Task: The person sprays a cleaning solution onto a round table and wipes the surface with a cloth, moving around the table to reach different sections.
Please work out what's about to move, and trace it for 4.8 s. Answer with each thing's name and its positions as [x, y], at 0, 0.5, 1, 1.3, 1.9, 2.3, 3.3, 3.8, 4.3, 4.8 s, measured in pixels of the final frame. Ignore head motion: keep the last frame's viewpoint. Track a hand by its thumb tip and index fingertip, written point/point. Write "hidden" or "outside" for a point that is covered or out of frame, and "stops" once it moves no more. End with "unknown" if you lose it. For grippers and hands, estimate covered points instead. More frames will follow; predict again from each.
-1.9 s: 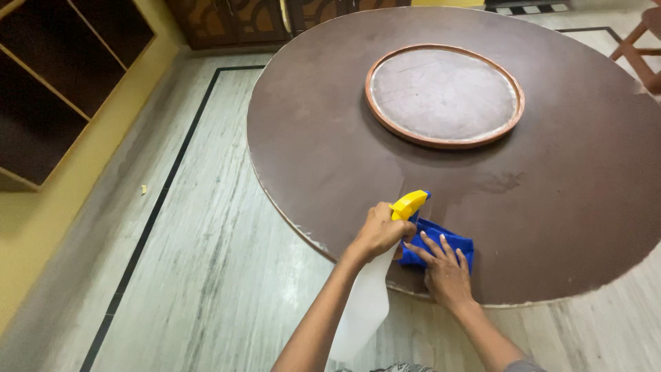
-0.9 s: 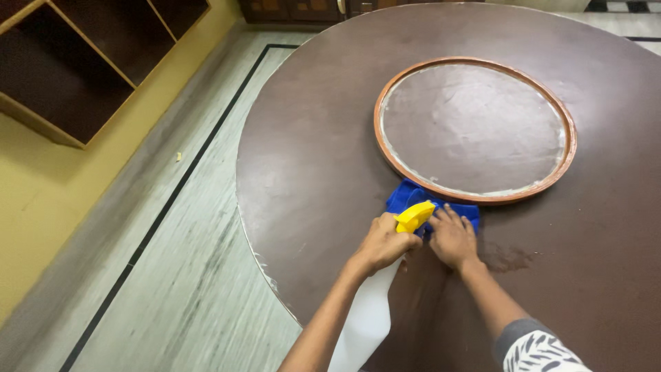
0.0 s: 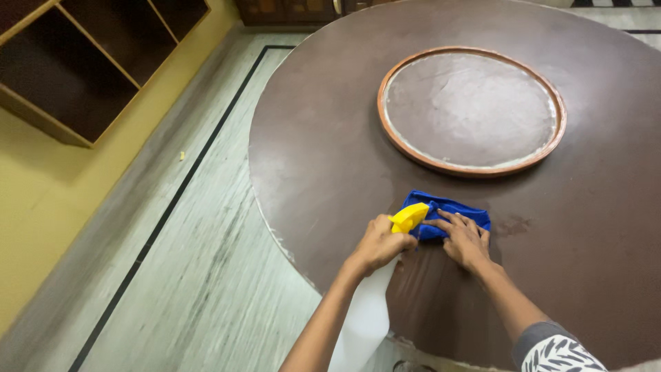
white spray bottle with yellow nozzle: [371, 293] [344, 342] [366, 364] [399, 362] [430, 351] [427, 323] [414, 294] [440, 299] [491, 324] [525, 346]
blue cloth: [446, 217] [431, 273] [427, 309] [453, 335] [448, 295] [459, 243] [473, 206] [476, 238] [501, 302] [523, 316]
left hand: [411, 242]/[407, 239] [386, 294]/[383, 290] [406, 307]/[402, 304] [434, 302]/[429, 300] [451, 285]/[440, 277] [454, 265]/[449, 263] [447, 240]/[442, 239] [474, 243]/[465, 248] [522, 262]/[510, 263] [556, 276]/[547, 277]
right hand: [450, 244]/[428, 223] [430, 299]/[409, 275] [423, 337]/[404, 311] [468, 366]/[436, 344] [453, 323]/[428, 300] [463, 267]/[444, 245] [472, 224]/[469, 199] [478, 267]/[459, 240] [509, 332]/[476, 314] [538, 341]/[501, 329]

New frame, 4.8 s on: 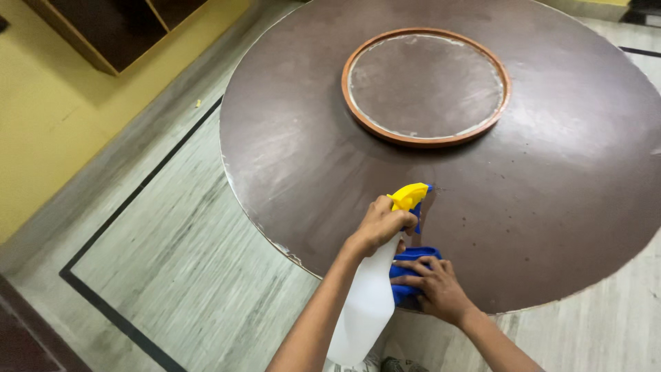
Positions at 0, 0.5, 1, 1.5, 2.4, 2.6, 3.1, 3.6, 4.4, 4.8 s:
white spray bottle with yellow nozzle: [374, 275] [364, 295] [368, 291] [381, 255] [381, 244] [368, 254] [354, 281] [344, 302] [347, 316] [376, 289]
blue cloth: [414, 275] [425, 268] [426, 220] [409, 178] [423, 172] [420, 176] [403, 213] [393, 265] [409, 264] [427, 224]
left hand: [410, 223]/[408, 226] [391, 240]/[384, 239] [393, 236]/[388, 236] [399, 202]/[397, 199] [396, 192]/[396, 193] [385, 200]/[383, 204] [371, 224]/[369, 229] [368, 242]/[367, 244] [373, 257]/[370, 259] [397, 236]/[393, 236]
right hand: [423, 298]/[392, 282] [445, 297]/[411, 268] [429, 244]/[408, 221] [421, 198]/[404, 178] [432, 189]/[420, 170] [430, 195]/[415, 177] [409, 239]/[388, 219] [402, 292]/[373, 273] [421, 291]/[392, 265] [431, 247]/[412, 220]

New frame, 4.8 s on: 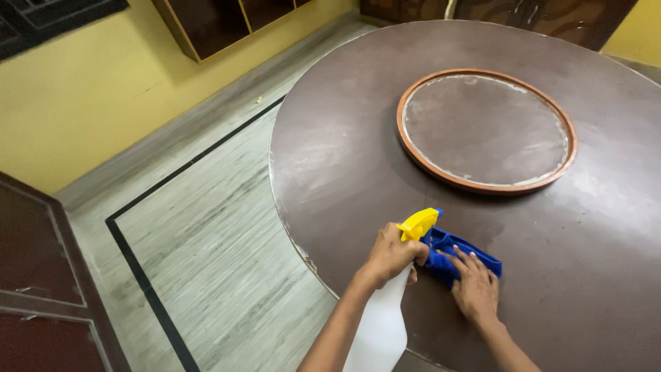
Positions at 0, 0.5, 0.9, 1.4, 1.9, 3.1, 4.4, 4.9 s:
white spray bottle with yellow nozzle: [386, 300] [417, 274] [441, 271] [439, 256] [425, 246] [409, 263] [426, 352] [431, 357]
blue cloth: [460, 258] [602, 229] outside [606, 207] [543, 224] [494, 223] [463, 317] [474, 332]
left hand: [422, 255]/[418, 255] [455, 229]/[450, 231] [488, 233]/[481, 235] [483, 219]/[473, 223] [451, 196]/[447, 191] [429, 214]/[425, 210] [451, 285]/[445, 278] [464, 286]/[455, 275]
right hand: [457, 283]/[445, 250] [606, 231]/[597, 226] outside [606, 202]/[614, 200] [529, 239]/[533, 212] [480, 243]/[469, 217] [445, 352]/[428, 325] [456, 370]/[435, 342]

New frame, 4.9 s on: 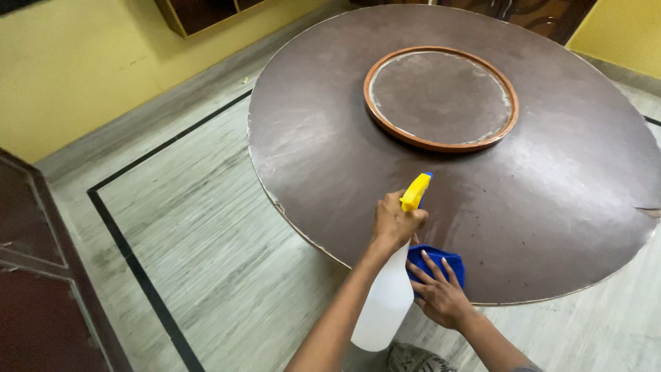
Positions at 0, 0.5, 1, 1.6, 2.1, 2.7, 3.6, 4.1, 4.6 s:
white spray bottle with yellow nozzle: [393, 271] [413, 257] [426, 230] [430, 217] [447, 222] [456, 267] [481, 328] [492, 315] [518, 286]
blue cloth: [435, 270] [450, 248] [451, 201] [445, 169] [471, 172] [467, 196] [468, 263] [497, 282] [493, 238]
left hand: [421, 213]/[416, 206] [440, 203]/[434, 199] [446, 175]/[442, 174] [440, 167]/[434, 168] [456, 173]/[449, 174] [461, 210]/[452, 212] [484, 261]/[476, 262] [493, 250]/[485, 254] [515, 225]/[505, 225]
right hand: [418, 300]/[402, 280] [437, 275]/[421, 252] [439, 226]/[426, 208] [442, 192]/[425, 172] [463, 189]/[449, 170] [460, 223]/[444, 205] [464, 292]/[445, 276] [498, 316]/[473, 300] [498, 264]/[473, 252]

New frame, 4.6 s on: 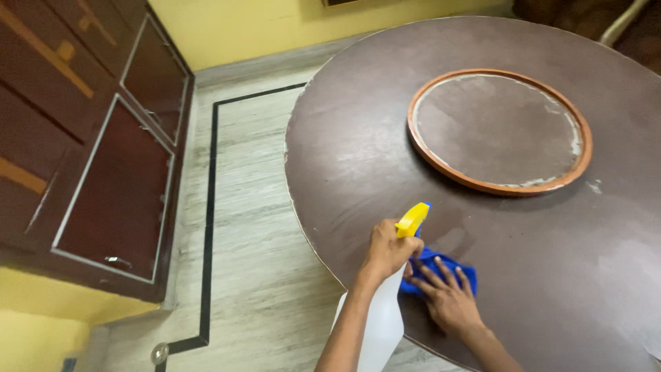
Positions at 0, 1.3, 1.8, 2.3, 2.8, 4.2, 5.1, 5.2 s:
white spray bottle with yellow nozzle: [386, 297] [427, 281] [409, 278] [410, 286] [418, 299] [502, 326] [465, 275] [466, 274]
blue cloth: [438, 275] [473, 209] [465, 230] [457, 264] [462, 311] [506, 264] [484, 206] [497, 210]
left hand: [418, 245]/[414, 243] [445, 233]/[440, 233] [430, 227]/[426, 229] [436, 235]/[433, 234] [451, 249]/[457, 244] [513, 266]/[506, 268] [483, 227]/[478, 227] [484, 227]/[479, 227]
right hand: [427, 299]/[412, 276] [457, 224]/[450, 201] [450, 254]/[440, 230] [442, 289]/[429, 269] [444, 339]/[428, 313] [496, 294]/[478, 272] [473, 227]/[465, 207] [485, 231]/[476, 209]

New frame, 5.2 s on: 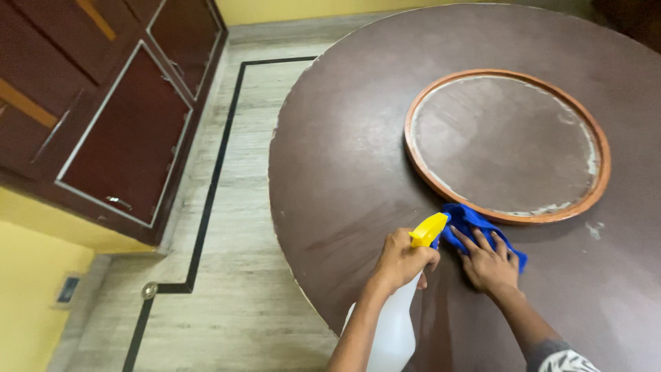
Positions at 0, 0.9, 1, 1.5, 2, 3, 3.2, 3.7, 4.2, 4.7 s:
white spray bottle with yellow nozzle: [399, 305] outside outside outside outside [488, 364] [497, 362] outside outside outside
blue cloth: [479, 236] [491, 299] [493, 314] outside outside [498, 265] [507, 258] [532, 265] [580, 354] outside
left hand: [432, 259]/[428, 257] [481, 314]/[476, 308] [491, 328]/[484, 324] outside outside [516, 312]/[514, 308] [525, 312]/[519, 307] [567, 332]/[555, 319] [626, 363]/[616, 350] outside
right hand: [461, 255]/[458, 230] [469, 329]/[455, 303] [470, 344]/[457, 318] outside outside [485, 299]/[482, 274] [495, 289]/[490, 261] [522, 299]/[506, 276] outside outside

